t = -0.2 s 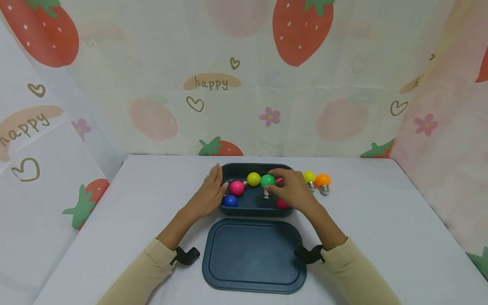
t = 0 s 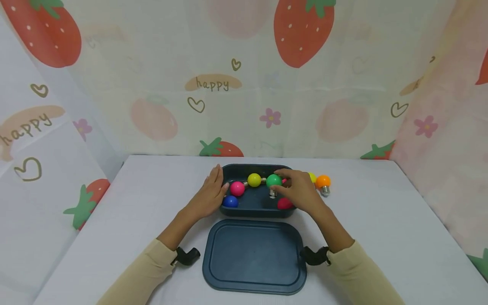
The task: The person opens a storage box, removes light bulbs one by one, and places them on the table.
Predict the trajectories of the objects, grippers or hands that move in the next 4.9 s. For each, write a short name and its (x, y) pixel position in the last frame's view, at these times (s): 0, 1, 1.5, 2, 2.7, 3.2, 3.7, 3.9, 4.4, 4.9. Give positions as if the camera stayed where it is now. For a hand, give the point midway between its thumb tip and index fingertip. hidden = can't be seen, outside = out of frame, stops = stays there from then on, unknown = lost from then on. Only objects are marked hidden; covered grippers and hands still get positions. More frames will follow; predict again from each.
green light bulb: (274, 183) (294, 181) (296, 182) (301, 180) (319, 172) (332, 172) (337, 175) (340, 176) (342, 181) (341, 184)
right hand: (268, 179) (287, 178) (289, 178) (295, 176) (311, 169) (323, 167) (329, 170) (330, 171) (332, 176) (332, 180)

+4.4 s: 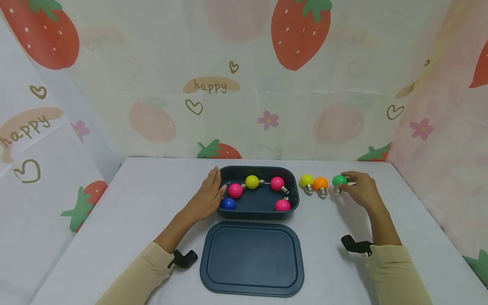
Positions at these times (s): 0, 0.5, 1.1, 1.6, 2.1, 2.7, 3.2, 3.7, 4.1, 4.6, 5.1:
right hand: (330, 178) (329, 181) (327, 183) (327, 182) (329, 177) (323, 170) (313, 169) (300, 173) (292, 177) (280, 183) (260, 191)

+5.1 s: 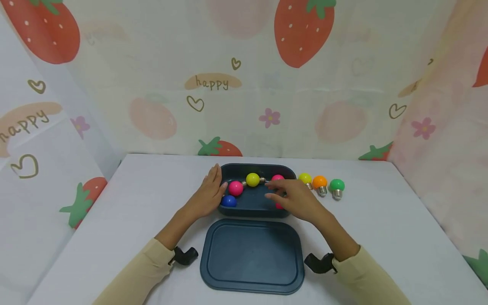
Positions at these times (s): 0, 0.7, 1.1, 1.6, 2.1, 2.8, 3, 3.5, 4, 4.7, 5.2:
blue light bulb: (229, 201) (229, 201) (229, 201) (229, 201) (227, 200) (243, 199) (248, 198) (258, 198) (267, 197) (283, 188) (302, 181)
right hand: (261, 189) (238, 192) (231, 195) (226, 196) (225, 196) (239, 194) (244, 194) (253, 193) (262, 191) (278, 184) (297, 176)

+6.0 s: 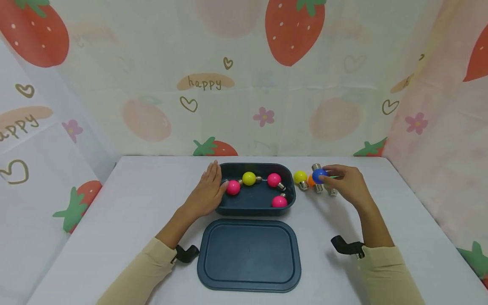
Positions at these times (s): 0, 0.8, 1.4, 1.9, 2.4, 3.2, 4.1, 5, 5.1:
blue light bulb: (319, 175) (339, 175) (348, 179) (346, 184) (344, 186) stops
right hand: (313, 171) (331, 169) (339, 174) (339, 178) (337, 180) (336, 181) (336, 168) (290, 177) (286, 177)

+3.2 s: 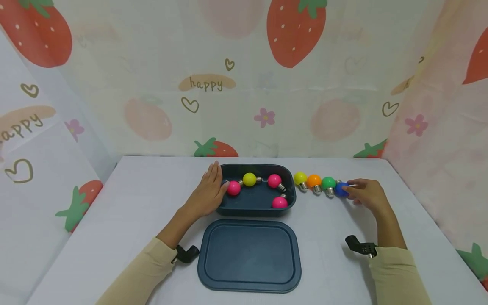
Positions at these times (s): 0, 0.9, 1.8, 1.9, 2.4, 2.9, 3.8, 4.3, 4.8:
pink light bulb: (233, 188) (233, 188) (233, 188) (233, 188) (233, 188) (233, 188) (233, 188) (234, 188) (239, 178)
right hand: (336, 182) (336, 170) (290, 177) (286, 178) (260, 183) (241, 185) (229, 185) (229, 184) (236, 177)

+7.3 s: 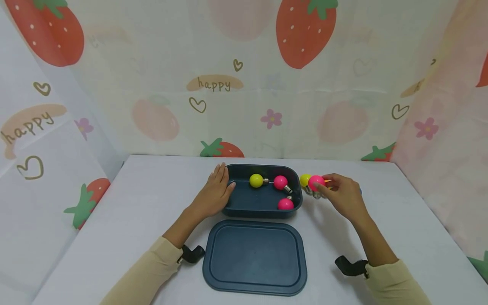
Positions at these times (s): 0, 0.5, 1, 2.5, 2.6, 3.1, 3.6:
pink light bulb: (316, 184) (315, 190) (313, 195) (311, 201) (311, 201) (310, 203) (305, 205)
right hand: (311, 179) (311, 185) (308, 189) (303, 194) (304, 194) (305, 194) (314, 186)

